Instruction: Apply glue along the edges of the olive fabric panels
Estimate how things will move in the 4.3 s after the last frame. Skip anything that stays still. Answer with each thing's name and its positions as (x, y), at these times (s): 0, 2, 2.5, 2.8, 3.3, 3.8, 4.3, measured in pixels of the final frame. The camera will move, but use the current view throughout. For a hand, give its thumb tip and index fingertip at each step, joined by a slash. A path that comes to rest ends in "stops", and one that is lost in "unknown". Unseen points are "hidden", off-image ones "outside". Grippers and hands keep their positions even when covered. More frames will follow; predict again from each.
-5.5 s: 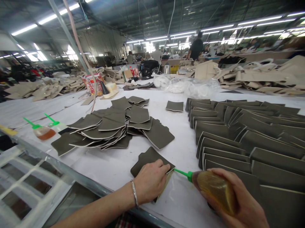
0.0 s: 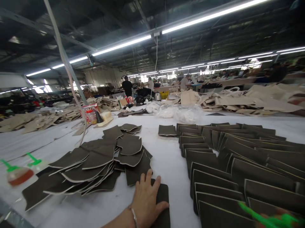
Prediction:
amber glue bottle with green nozzle: hidden hidden (194, 224) (196, 223) (199, 218) outside outside
olive fabric panel: (155, 203) (144, 204) (144, 203) (144, 204) (143, 205) stops
left hand: (163, 202)/(159, 177) (151, 209)/(161, 209) (154, 209)/(165, 200) (155, 210)/(164, 203) (153, 210)/(164, 201) (152, 209)/(161, 203) (153, 209)/(162, 199)

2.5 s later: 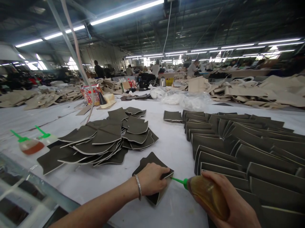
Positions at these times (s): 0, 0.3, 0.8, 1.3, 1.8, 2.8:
amber glue bottle with green nozzle: (206, 193) (207, 192) (209, 189) (203, 208) (202, 212) (208, 192)
right hand: (203, 192)/(203, 175) (202, 190)/(204, 174) (197, 191)/(202, 175) (199, 205)/(200, 186) (200, 210)/(200, 189) (202, 193)/(204, 177)

